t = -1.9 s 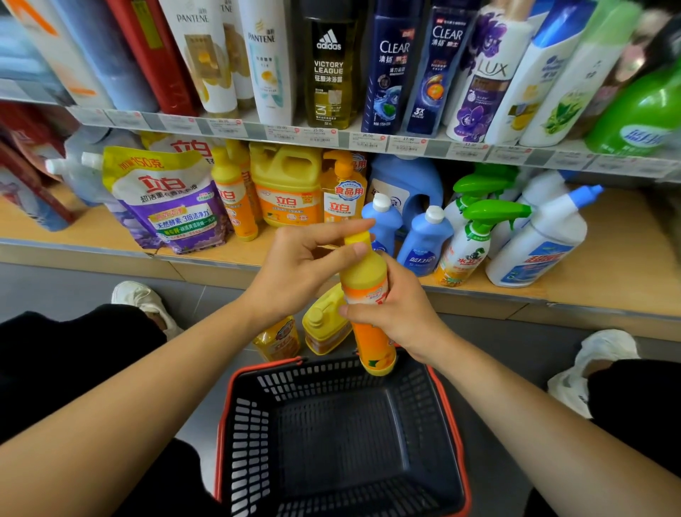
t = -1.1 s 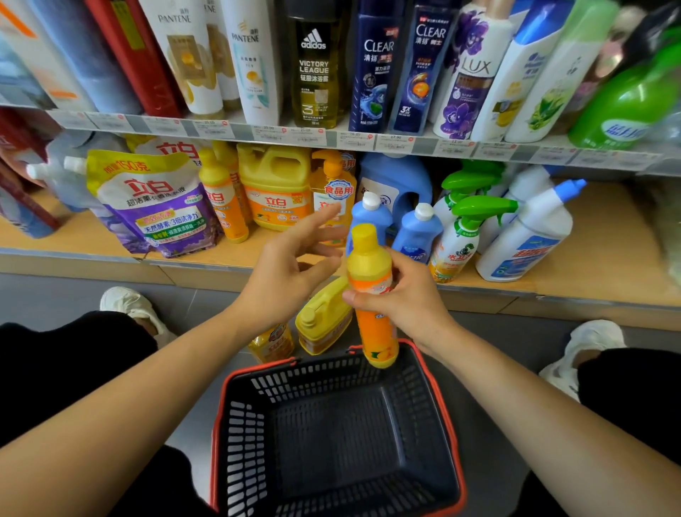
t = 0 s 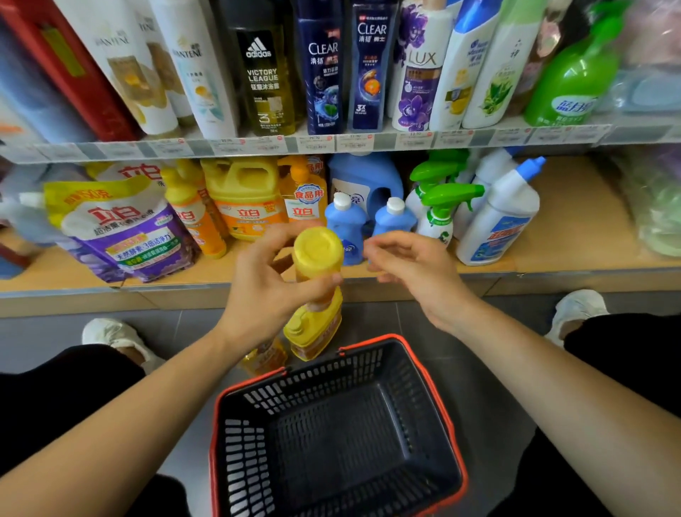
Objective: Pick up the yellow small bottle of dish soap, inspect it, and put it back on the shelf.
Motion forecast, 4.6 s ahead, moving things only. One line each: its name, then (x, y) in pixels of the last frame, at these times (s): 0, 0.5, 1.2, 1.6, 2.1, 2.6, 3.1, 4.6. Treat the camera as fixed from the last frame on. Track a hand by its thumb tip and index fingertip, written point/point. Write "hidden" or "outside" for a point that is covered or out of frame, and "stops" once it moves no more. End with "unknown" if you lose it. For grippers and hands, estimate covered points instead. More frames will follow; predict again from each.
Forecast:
small yellow dish soap bottle with orange label: (318, 269) (341, 284) (283, 273) (241, 276) (248, 279) (274, 297) (275, 304) (264, 314)
small yellow dish soap bottle with orange label: (194, 214) (194, 214) (194, 214) (194, 214) (194, 214) (190, 213) (205, 233) (270, 263)
left hand: (342, 277)/(325, 229) (369, 305)/(356, 253) (246, 240)/(234, 219) (166, 259)/(165, 263) (172, 304)/(173, 300) (206, 229)/(178, 212) (220, 244)/(197, 227) (254, 251)/(257, 235)
right hand: (364, 251)/(366, 249) (338, 265)/(359, 269) (340, 330)/(329, 290) (297, 301)/(299, 267) (267, 268)/(269, 248) (272, 290)/(267, 274) (271, 311)/(269, 276) (291, 328)/(314, 283)

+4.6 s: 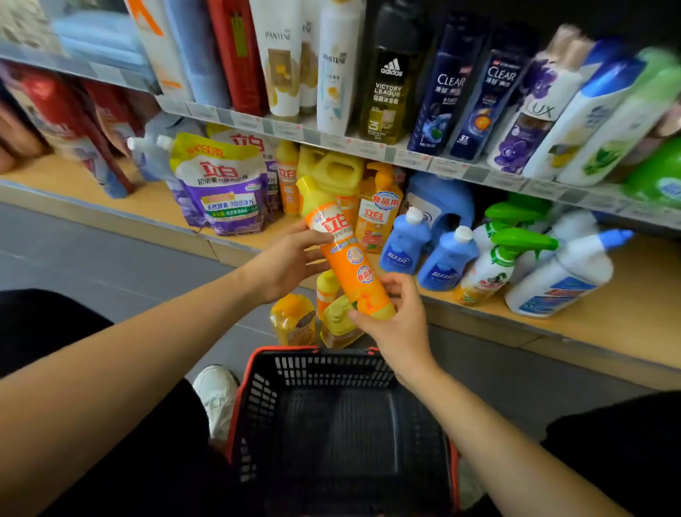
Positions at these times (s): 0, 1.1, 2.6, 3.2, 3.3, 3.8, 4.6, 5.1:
small yellow dish soap bottle with orange label: (345, 252) (351, 264) (363, 264) (365, 312) (364, 308) (364, 307) (346, 239) (408, 279)
left hand: (334, 237)/(338, 224) (360, 280)/(359, 233) (373, 288)/(360, 241) (384, 311)/(396, 273) (386, 313)/(398, 270) (380, 298)/(390, 273) (335, 216)/(331, 210) (366, 248)/(363, 251)
right hand: (346, 313)/(377, 281) (373, 262)/(378, 239) (415, 232)/(404, 217) (407, 242)/(409, 256) (404, 243)/(410, 260) (414, 246)/(400, 218) (356, 312)/(372, 271) (382, 277)/(400, 252)

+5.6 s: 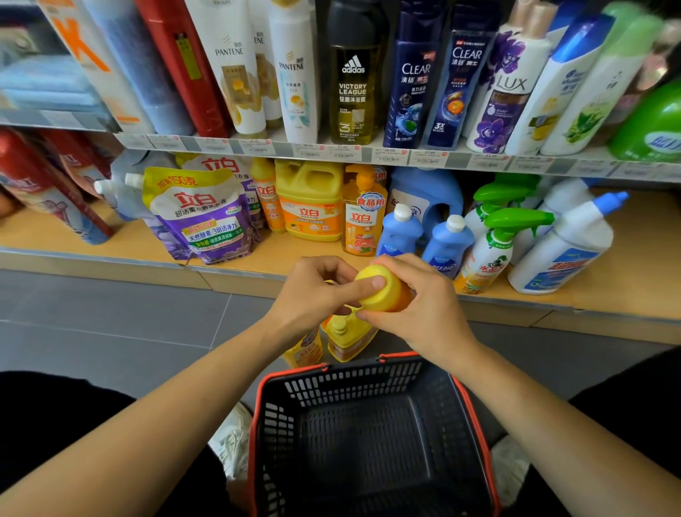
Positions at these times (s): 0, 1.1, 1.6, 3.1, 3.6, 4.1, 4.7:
small yellow dish soap bottle with orange label: (381, 291) (316, 266) (216, 273) (236, 298) (242, 304) stops
small yellow dish soap bottle with orange label: (269, 195) (269, 195) (269, 195) (259, 213) (295, 224) (310, 291) (331, 298)
left hand: (380, 281)/(362, 288) (290, 298)/(278, 275) (251, 252)/(232, 235) (271, 293)/(257, 275) (300, 264)/(281, 228) (319, 316)/(321, 280) (345, 323)/(345, 287)
right hand: (356, 313)/(365, 265) (381, 231)/(379, 219) (309, 263)/(304, 257) (258, 206)/(259, 194) (301, 206)/(305, 193) (360, 244)/(351, 228) (391, 247)/(376, 244)

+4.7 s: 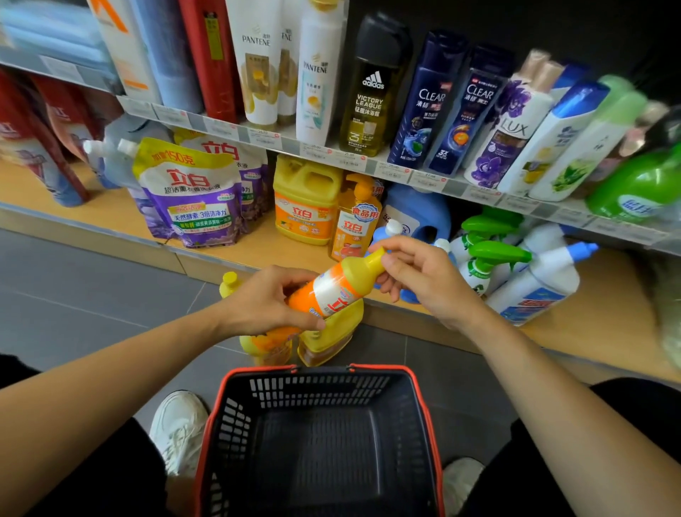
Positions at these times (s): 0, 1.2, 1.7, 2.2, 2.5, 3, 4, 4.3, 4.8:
small yellow dish soap bottle with orange label: (316, 300) (321, 278) (324, 290) (312, 264) (305, 244) (327, 244) (343, 298) (344, 302) (334, 311)
left hand: (327, 326)/(331, 291) (322, 308)/(323, 259) (334, 316)/(335, 271) (326, 278)/(325, 255) (307, 245)/(312, 241) (308, 243)/(304, 275) (331, 258)/(327, 257) (344, 280)/(330, 261) (319, 256)/(324, 256)
right hand: (383, 258)/(370, 252) (374, 256)/(374, 254) (374, 245)/(371, 245) (348, 304)/(350, 265) (318, 328)/(329, 284) (354, 269)/(378, 232) (321, 310)/(330, 252) (318, 312)/(328, 255) (316, 303)/(326, 240)

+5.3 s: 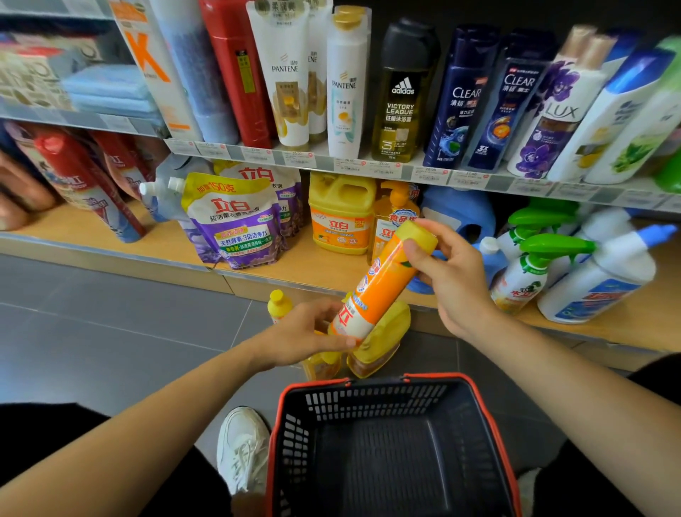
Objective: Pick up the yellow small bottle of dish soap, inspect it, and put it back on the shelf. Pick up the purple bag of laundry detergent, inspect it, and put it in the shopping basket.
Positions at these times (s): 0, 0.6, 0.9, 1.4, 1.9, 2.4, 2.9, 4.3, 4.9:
small yellow dish soap bottle with orange label: (378, 288) (289, 288) (251, 311) (266, 348) (273, 353) stops
purple laundry detergent bag: (234, 222) (234, 222) (234, 222) (234, 222) (234, 222) (234, 222) (227, 229) (340, 242) (398, 345)
clear amber dish soap pump bottle: (322, 365) (322, 365) (322, 365) (315, 344) (323, 337) stops
left hand: (353, 344)/(353, 316) (263, 268)/(245, 249) (250, 293)/(232, 273) (272, 343)/(264, 324) (278, 344)/(276, 320) (212, 211)/(189, 169) (188, 218)/(189, 207) (301, 259)/(297, 253) (355, 327)/(362, 301)
right hand: (407, 243)/(414, 221) (337, 315)/(335, 300) (318, 361)/(302, 326) (314, 342)/(319, 328) (327, 326)/(323, 307) (273, 244)/(281, 217) (246, 201)/(254, 212) (399, 190)/(411, 126) (389, 301)/(389, 276)

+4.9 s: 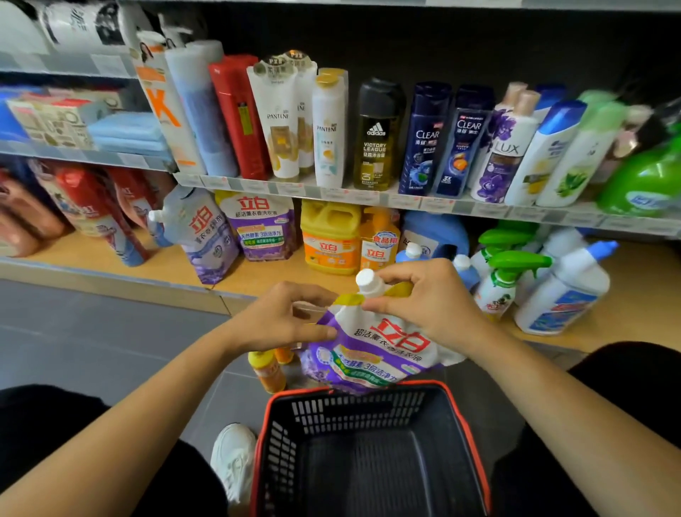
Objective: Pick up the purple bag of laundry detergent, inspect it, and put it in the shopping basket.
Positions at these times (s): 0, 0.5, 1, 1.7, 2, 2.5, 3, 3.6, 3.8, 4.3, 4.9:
purple laundry detergent bag: (372, 343) (378, 373) (378, 369) (376, 340) (383, 332) (353, 316) (311, 303) (344, 350) (346, 349) (331, 298) (320, 295)
left hand: (336, 330)/(343, 308) (369, 315)/(367, 298) (349, 306)/(361, 291) (350, 327)/(349, 320) (343, 342)/(343, 318) (343, 317)/(342, 312) (297, 264)/(305, 271) (320, 291)/(329, 290) (322, 294)/(327, 290) (305, 243)/(307, 238) (298, 236)/(298, 230)
right hand: (362, 305)/(363, 283) (357, 333)/(361, 313) (350, 329)/(362, 319) (371, 299)/(369, 280) (385, 280)/(382, 258) (402, 267)/(407, 232) (331, 314)/(325, 288) (341, 303)/(330, 294) (341, 301)/(329, 292) (393, 292)/(391, 283) (375, 291)/(371, 272)

